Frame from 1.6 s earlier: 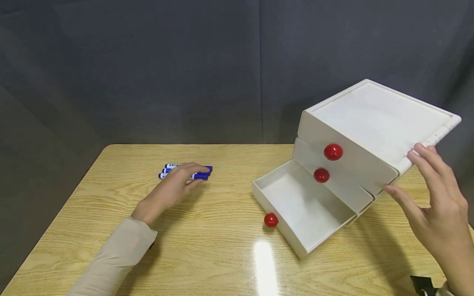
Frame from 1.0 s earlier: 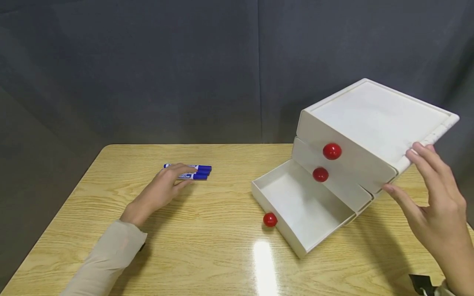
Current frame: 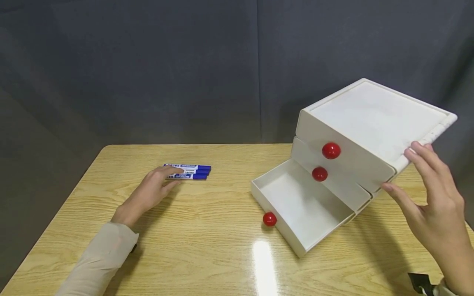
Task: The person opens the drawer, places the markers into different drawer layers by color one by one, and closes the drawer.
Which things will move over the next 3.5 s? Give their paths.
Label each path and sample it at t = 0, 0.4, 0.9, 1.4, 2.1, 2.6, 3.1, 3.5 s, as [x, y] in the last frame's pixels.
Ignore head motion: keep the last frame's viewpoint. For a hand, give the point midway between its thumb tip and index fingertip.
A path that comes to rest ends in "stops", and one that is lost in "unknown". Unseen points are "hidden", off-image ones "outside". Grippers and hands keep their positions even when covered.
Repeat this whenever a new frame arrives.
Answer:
white marker with blue cap: [182, 177] [182, 177] [182, 177] [182, 178] [182, 180] [185, 179] [192, 177] [200, 176]
left hand: [186, 175] [181, 174] [177, 174] [177, 177] [177, 179] [179, 177] [185, 175] [193, 175]

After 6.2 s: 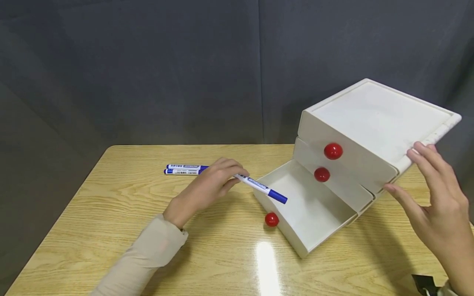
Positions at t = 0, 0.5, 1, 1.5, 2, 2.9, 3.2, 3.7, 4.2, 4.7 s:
white marker with blue cap: [261, 187] [275, 193] [283, 198] [289, 204] [295, 207] [294, 210] [291, 210] [291, 210] [291, 212] [284, 214]
left hand: [245, 179] [257, 180] [264, 183] [273, 186] [279, 189] stops

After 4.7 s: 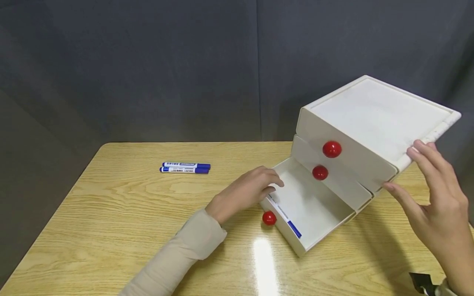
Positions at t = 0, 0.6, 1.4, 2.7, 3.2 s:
left hand: [276, 186] [268, 178] [257, 174] [239, 172] [228, 170]

